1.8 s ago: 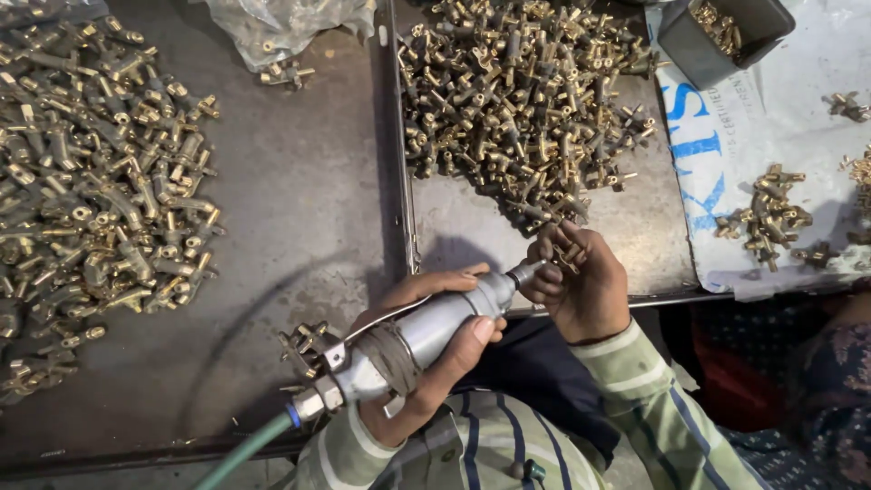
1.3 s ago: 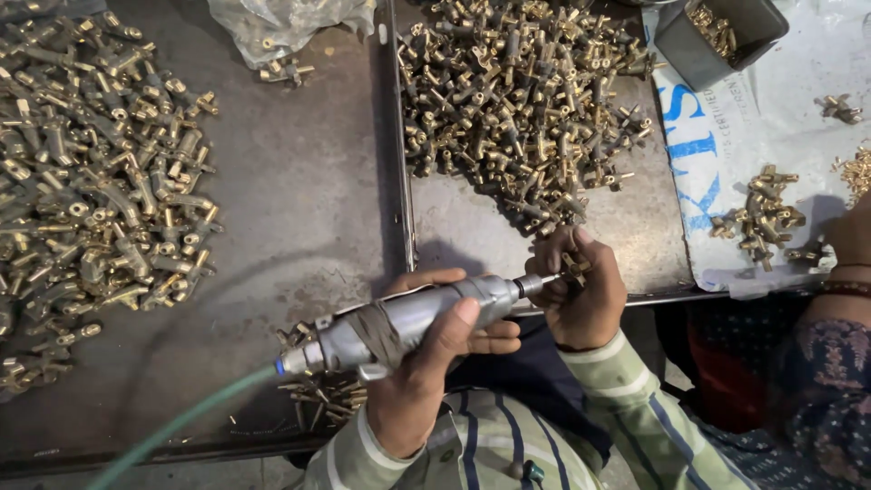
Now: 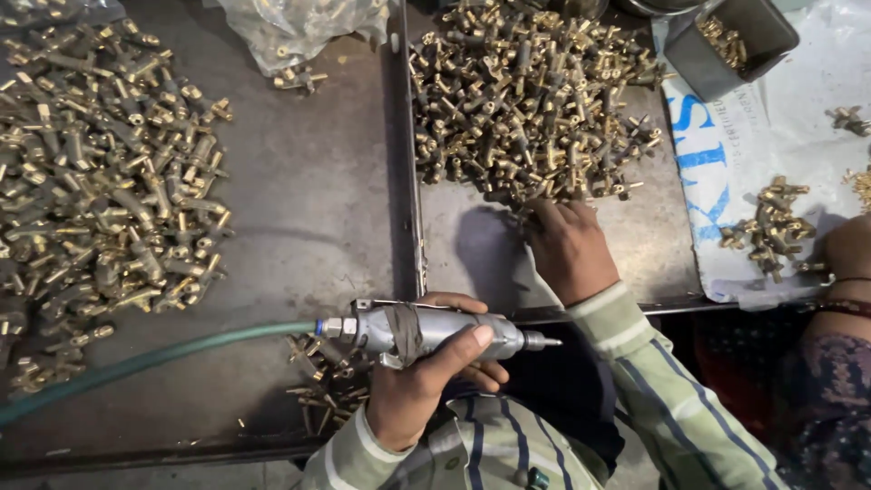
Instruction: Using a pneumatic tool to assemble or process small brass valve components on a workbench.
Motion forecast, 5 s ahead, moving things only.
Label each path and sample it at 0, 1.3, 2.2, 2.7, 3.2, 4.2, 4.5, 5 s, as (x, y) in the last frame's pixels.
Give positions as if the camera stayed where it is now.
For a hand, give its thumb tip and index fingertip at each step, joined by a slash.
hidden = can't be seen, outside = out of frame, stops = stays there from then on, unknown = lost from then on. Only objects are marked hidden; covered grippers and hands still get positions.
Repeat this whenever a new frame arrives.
silver pneumatic screwdriver with green hose: (433, 335) (425, 351) (444, 355) (403, 334) (438, 345) (458, 399) (459, 377) (436, 368)
small brass valve: (528, 218) (572, 277) hidden hidden hidden hidden hidden hidden
small brass valve: hidden hidden (538, 232) (538, 246) (573, 263) (569, 275) stops
left hand: (477, 335)/(480, 308) (491, 341)/(485, 295) (503, 362)/(500, 330) (462, 332)/(459, 290) (506, 337)/(497, 288) (513, 393)/(521, 359) (502, 380)/(509, 341) (501, 367)/(493, 329)
right hand: (530, 230)/(532, 205) (569, 241)/(564, 277) (542, 230)/(551, 217) (568, 227)/(548, 227) (581, 237)/(558, 267) (557, 241)/(562, 282) (559, 239)/(561, 280) (567, 239)/(564, 275)

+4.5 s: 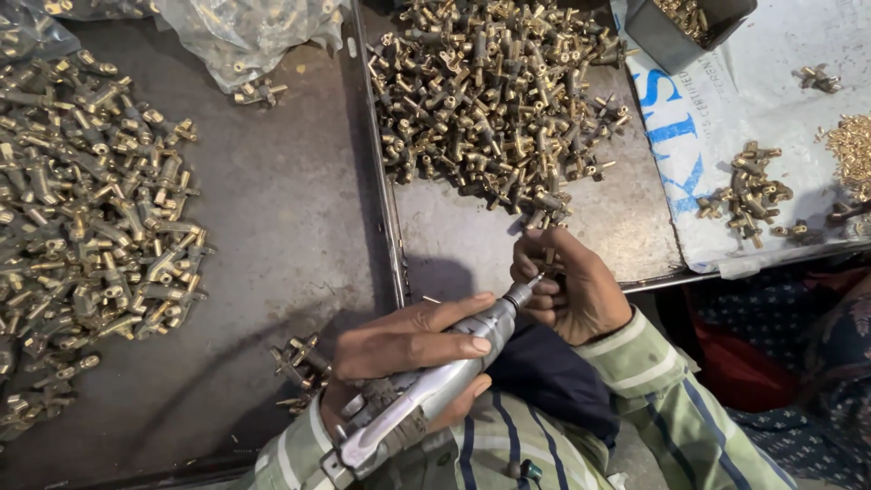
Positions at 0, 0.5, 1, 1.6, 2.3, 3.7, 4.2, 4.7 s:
silver pneumatic screwdriver with green hose: (435, 381) (413, 374) (425, 375) (378, 351) (428, 359) (440, 371) (377, 348) (417, 357)
small brass valve: hidden hidden hidden (517, 235) (555, 268) hidden hidden hidden
small brass valve: hidden hidden hidden (478, 254) (478, 254) (492, 254) (536, 240) (557, 261)
left hand: (481, 379)/(480, 340) (479, 367)/(464, 330) (489, 378)/(476, 326) (436, 339)/(426, 299) (492, 345)/(484, 297) (497, 376)/(501, 351) (439, 332)/(431, 289) (486, 346)/(474, 290)
right hand: (534, 231)/(541, 271) (543, 230)/(544, 267) (577, 192)/(573, 194) (542, 244)/(526, 219) (556, 231)/(545, 268) (482, 258)/(498, 243) (549, 242)/(532, 244) (560, 225)/(544, 263)

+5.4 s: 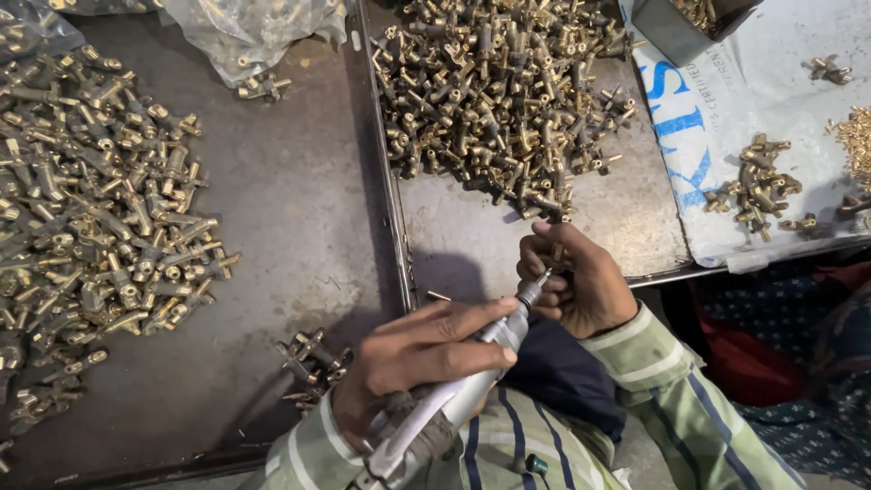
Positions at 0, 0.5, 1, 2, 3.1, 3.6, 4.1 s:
silver pneumatic screwdriver with green hose: (446, 392) (433, 374) (424, 369) (370, 348) (406, 348) (405, 338) (412, 346)
small brass valve: hidden hidden hidden (508, 243) (555, 255) (541, 262) hidden
left hand: (491, 382)/(502, 352) (489, 362)/(494, 339) (485, 374)/(478, 329) (432, 331)/(417, 297) (470, 325)/(457, 285) (461, 317)/(449, 279) (471, 331)/(468, 309)
right hand: (543, 223)/(546, 270) (548, 227)/(544, 264) (538, 204)/(532, 187) (524, 255)/(512, 229) (556, 219)/(546, 258) (539, 233)/(534, 270) (515, 215)/(507, 200)

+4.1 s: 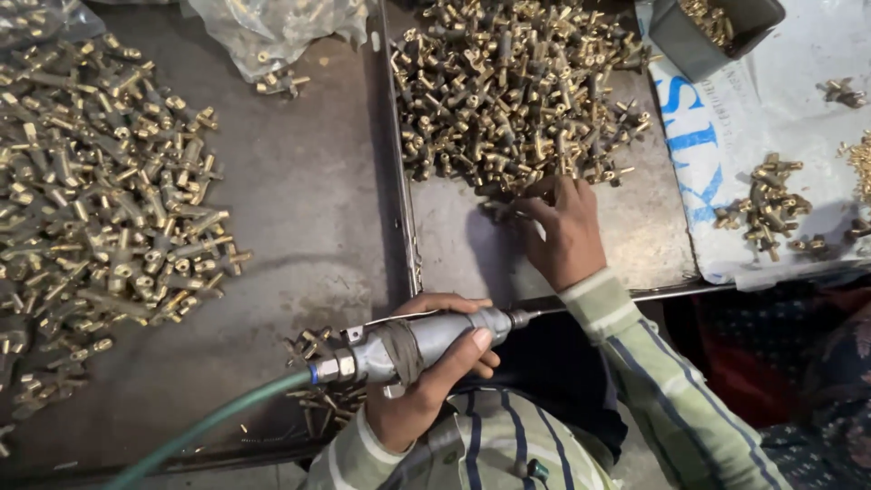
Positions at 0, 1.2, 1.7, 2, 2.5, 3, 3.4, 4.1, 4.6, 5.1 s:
silver pneumatic screwdriver with green hose: (419, 346) (435, 353) (437, 366) (433, 358) (424, 359) (407, 338) (407, 327) (421, 353) (398, 347) (425, 353)
small brass valve: (499, 210) (574, 264) (570, 268) (570, 266) (570, 274) (575, 277) (576, 276) hidden hidden hidden
small brass valve: (572, 218) (572, 218) (572, 218) (572, 218) (572, 218) (572, 218) (572, 218) (572, 218) (542, 240) (571, 253)
left hand: (480, 333)/(476, 311) (503, 347)/(495, 294) (504, 370)/(489, 313) (499, 360)/(486, 310) (497, 356)/(467, 299) (466, 322)/(462, 282) (450, 305)/(456, 276) (478, 347)/(478, 322) (460, 336)/(453, 296) (492, 338)/(482, 288)
right hand: (525, 220)/(518, 204) (579, 220)/(563, 266) (560, 233)/(561, 273) (566, 229)/(561, 268) (569, 234)/(562, 273) (579, 237)/(565, 275) (584, 243)/(568, 274) (595, 182)/(600, 185) (541, 254)/(533, 231) (575, 224)/(553, 257)

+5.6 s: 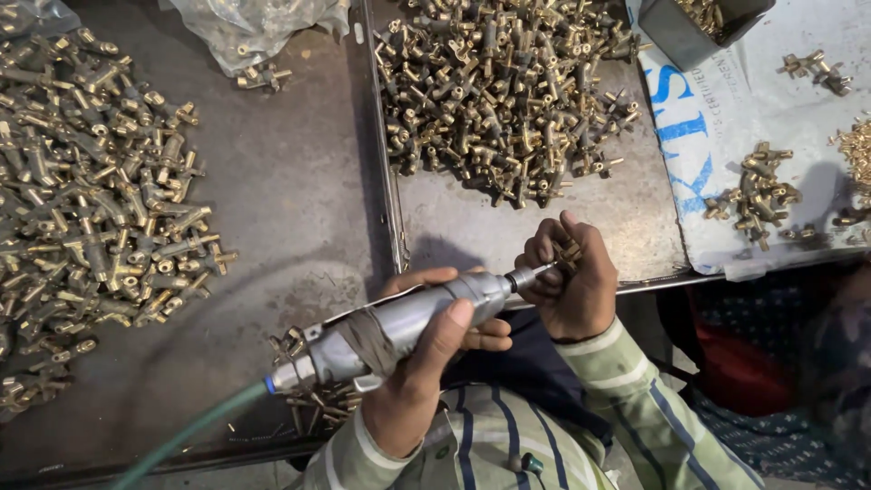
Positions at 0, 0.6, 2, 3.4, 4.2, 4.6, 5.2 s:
silver pneumatic screwdriver with green hose: (401, 328) (397, 324) (380, 321) (386, 324) (417, 334) (384, 329) (391, 336)
small brass valve: (566, 253) (551, 269) hidden hidden hidden hidden hidden
small brass valve: hidden hidden (518, 234) (549, 257) hidden hidden hidden
small brass valve: hidden hidden (471, 210) (471, 210) (468, 206) (505, 238) (550, 241)
left hand: (455, 309)/(450, 271) (445, 302)/(446, 270) (432, 308)/(429, 281) (432, 301)/(432, 269) (469, 329)/(468, 300) (441, 320)/(439, 285) (459, 317)/(454, 277)
right hand: (573, 212)/(555, 258) (569, 227)/(556, 260) (540, 221)/(528, 226) (558, 218)/(541, 254) (474, 230)/(463, 209) (497, 241)/(498, 227) (557, 207)/(533, 245)

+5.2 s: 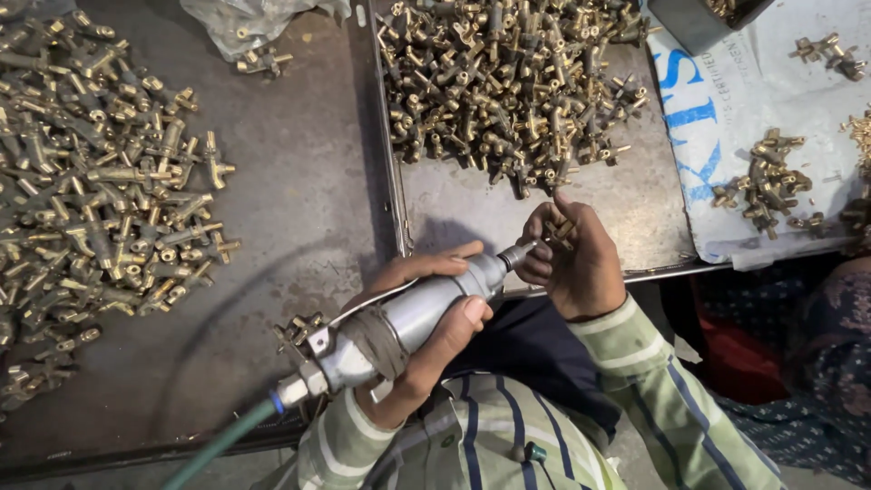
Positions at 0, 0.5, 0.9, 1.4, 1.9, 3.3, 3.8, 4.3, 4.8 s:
silver pneumatic screwdriver with green hose: (401, 327) (420, 345) (400, 302) (394, 292) (399, 299) (404, 322) (412, 321) (402, 315) (411, 319)
small brass valve: (559, 230) (568, 242) (576, 246) (563, 253) (553, 252) hidden hidden hidden hidden
left hand: (470, 307)/(465, 266) (496, 331)/(483, 281) (446, 277)/(450, 250) (425, 271)/(441, 254) (437, 279)/(447, 257) (472, 305)/(463, 261) (478, 299)/(465, 256) (461, 295)/(449, 253) (469, 298)/(462, 258)
right hand: (566, 196)/(542, 235) (572, 203)/(556, 245) (587, 200)/(565, 245) (575, 216)/(554, 252) (560, 201)/(554, 245) (564, 198)/(543, 234) (570, 199)/(552, 240) (564, 201)/(551, 239) (559, 207)/(545, 242)

